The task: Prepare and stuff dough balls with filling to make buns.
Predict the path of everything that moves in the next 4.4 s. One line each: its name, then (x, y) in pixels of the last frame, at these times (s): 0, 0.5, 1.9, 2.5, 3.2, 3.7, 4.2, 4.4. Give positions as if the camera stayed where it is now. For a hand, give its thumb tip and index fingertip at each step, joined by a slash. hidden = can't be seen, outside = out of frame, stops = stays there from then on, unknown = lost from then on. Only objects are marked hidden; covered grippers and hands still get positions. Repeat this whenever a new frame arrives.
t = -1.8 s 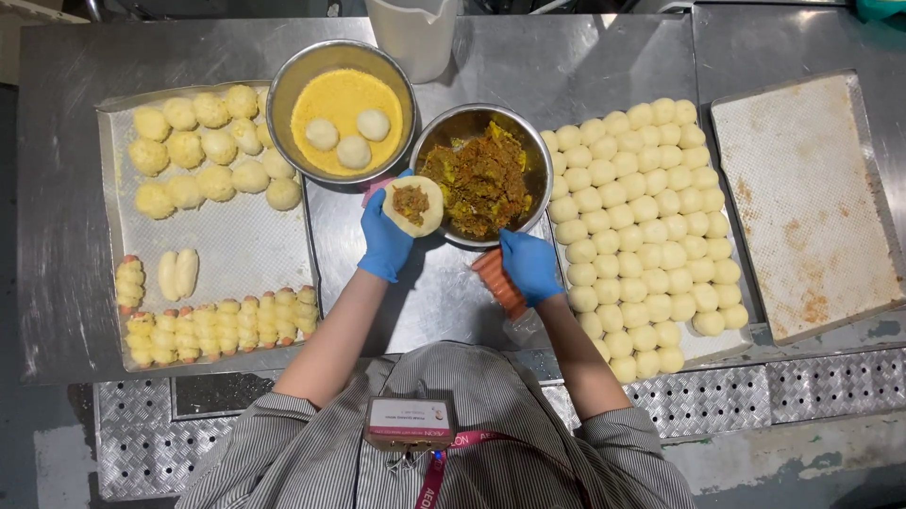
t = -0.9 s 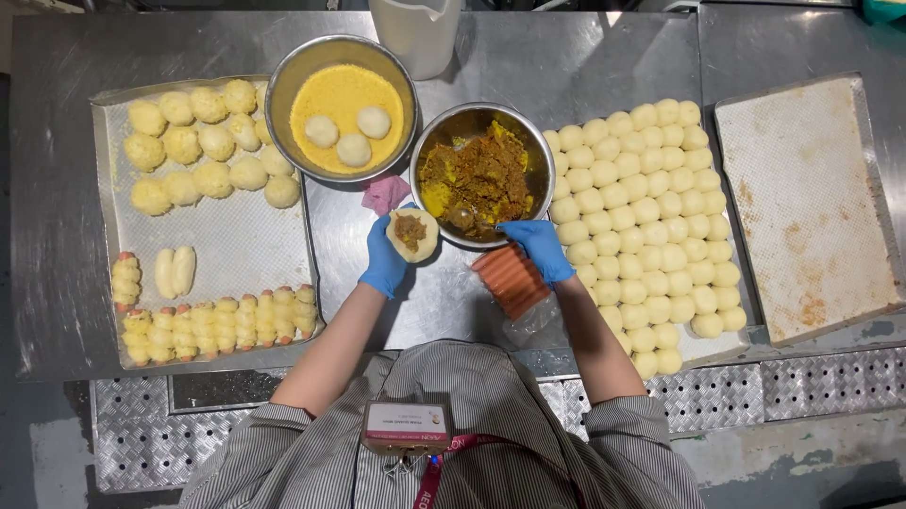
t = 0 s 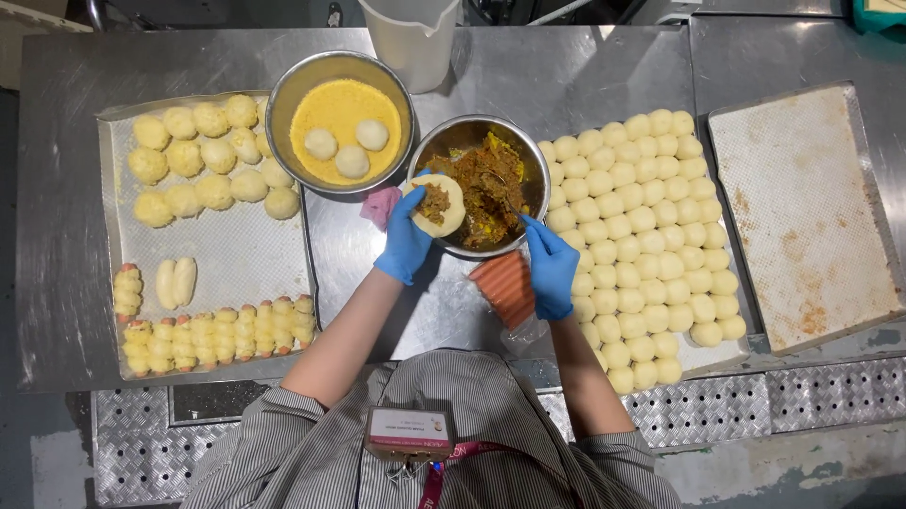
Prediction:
stuffed dough bun: (436, 204) (445, 213) (459, 255) (471, 272) (469, 284) (468, 282) (468, 269) (467, 270)
metal spoon: (507, 208) (477, 214) (503, 224) stops
left hand: (420, 190)/(431, 172) (422, 189)/(447, 182) (465, 253)/(464, 221) (471, 279)/(475, 229) (470, 280)/(470, 233) (466, 285)/(479, 270) (462, 264)/(470, 251) (461, 263)/(466, 249)
right hand: (527, 232)/(525, 215) (517, 253)/(501, 230) (488, 265)/(486, 252) (491, 277)/(494, 247) (483, 290)/(479, 274) (488, 286)/(492, 257) (483, 281)/(479, 265) (484, 282)/(479, 264)

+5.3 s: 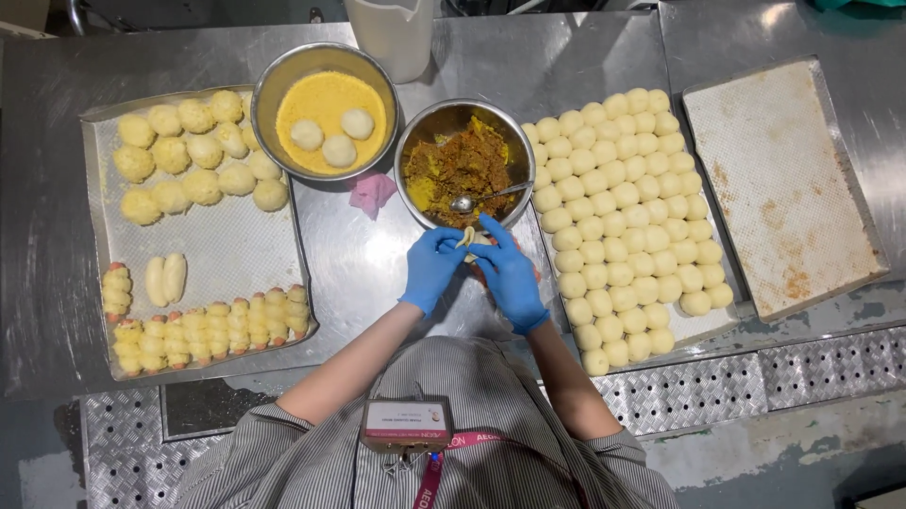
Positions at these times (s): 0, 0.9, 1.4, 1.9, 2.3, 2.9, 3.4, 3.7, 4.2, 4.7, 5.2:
stuffed dough bun: (470, 243) (478, 242) (492, 250) (497, 262) (480, 264) (467, 250) (459, 246) (452, 228) (442, 216) (380, 161) (338, 124)
left hand: (463, 247)/(460, 236) (473, 249)/(477, 233) (484, 256)/(500, 226) (500, 228)/(517, 224) (482, 213)/(497, 234) (451, 215)/(473, 228) (449, 214)/(474, 216) (433, 205)/(446, 194) (411, 199)/(428, 183) (422, 227)/(450, 210) (341, 125)/(347, 111)
right hand: (478, 258)/(474, 243) (486, 249)/(490, 228) (493, 256)/(497, 250) (504, 258)/(507, 238) (486, 278)/(480, 251) (470, 258)/(463, 234) (467, 246)/(454, 224) (453, 250)/(450, 227) (449, 279)/(431, 242) (422, 220)/(407, 186) (434, 231)/(430, 190)

